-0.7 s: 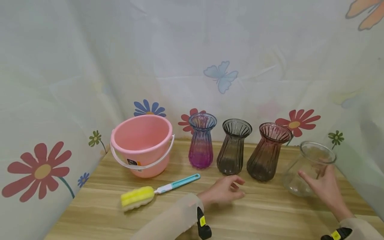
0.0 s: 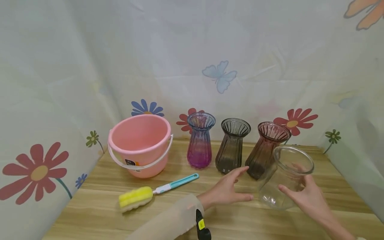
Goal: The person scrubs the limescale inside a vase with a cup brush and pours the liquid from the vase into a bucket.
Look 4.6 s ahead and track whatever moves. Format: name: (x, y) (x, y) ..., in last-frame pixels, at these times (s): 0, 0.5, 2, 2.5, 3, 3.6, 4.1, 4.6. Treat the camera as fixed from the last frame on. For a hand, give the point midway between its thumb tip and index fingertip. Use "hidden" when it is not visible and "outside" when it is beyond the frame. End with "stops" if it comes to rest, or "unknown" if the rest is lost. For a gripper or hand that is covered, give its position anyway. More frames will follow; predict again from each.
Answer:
clear glass vase: (284, 179) (240, 177) (207, 185) stops
yellow sponge cup brush with teal handle: (158, 191) (158, 191) (158, 191) (158, 191) (159, 188) (154, 181) (159, 172) (172, 137)
left hand: (251, 179) (238, 177) (206, 180) (195, 174) (195, 176) (195, 160) (189, 142) (181, 96)
right hand: (283, 172) (240, 173) (209, 177) stops

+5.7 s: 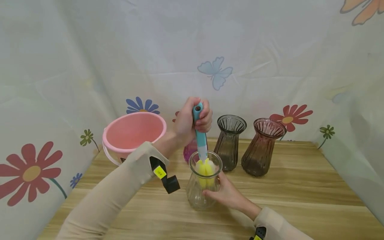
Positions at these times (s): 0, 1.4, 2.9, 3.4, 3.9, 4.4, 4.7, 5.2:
yellow sponge cup brush with teal handle: (202, 151) (200, 143) (203, 170) (199, 145) (202, 154) (205, 170) (205, 171) (204, 165)
left hand: (203, 109) (200, 100) (206, 135) (201, 103) (204, 114) (210, 137) (210, 137) (209, 130)

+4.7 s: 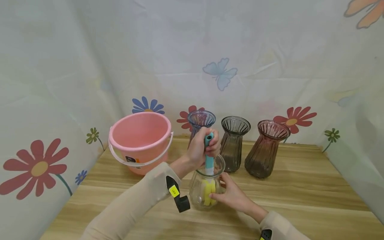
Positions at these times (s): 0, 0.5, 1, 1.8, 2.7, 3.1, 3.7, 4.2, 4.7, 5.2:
yellow sponge cup brush with teal handle: (209, 170) (208, 165) (206, 151) (212, 169) (212, 152) (212, 150) (211, 165) (212, 169) (212, 169) (213, 151)
left hand: (214, 137) (213, 130) (208, 115) (218, 137) (217, 115) (217, 111) (215, 132) (215, 138) (216, 137) (219, 115)

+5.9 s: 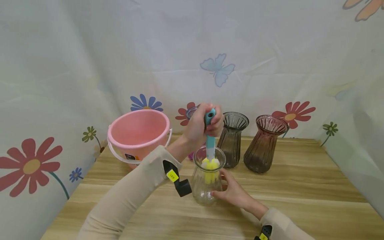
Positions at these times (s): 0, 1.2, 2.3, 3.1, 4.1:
yellow sponge cup brush with teal handle: (211, 151) (210, 162) (210, 160) (211, 152) (211, 163)
left hand: (215, 116) (214, 128) (214, 126) (216, 116) (216, 130)

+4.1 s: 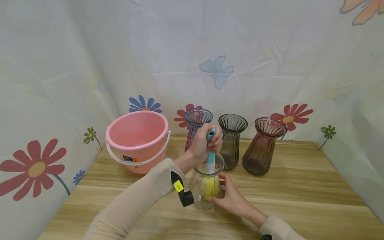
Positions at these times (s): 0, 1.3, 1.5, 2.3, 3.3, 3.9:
yellow sponge cup brush with teal handle: (211, 167) (207, 154) (209, 163) (210, 167) (208, 149) (198, 125)
left hand: (216, 134) (210, 118) (213, 128) (215, 133) (215, 109) (197, 69)

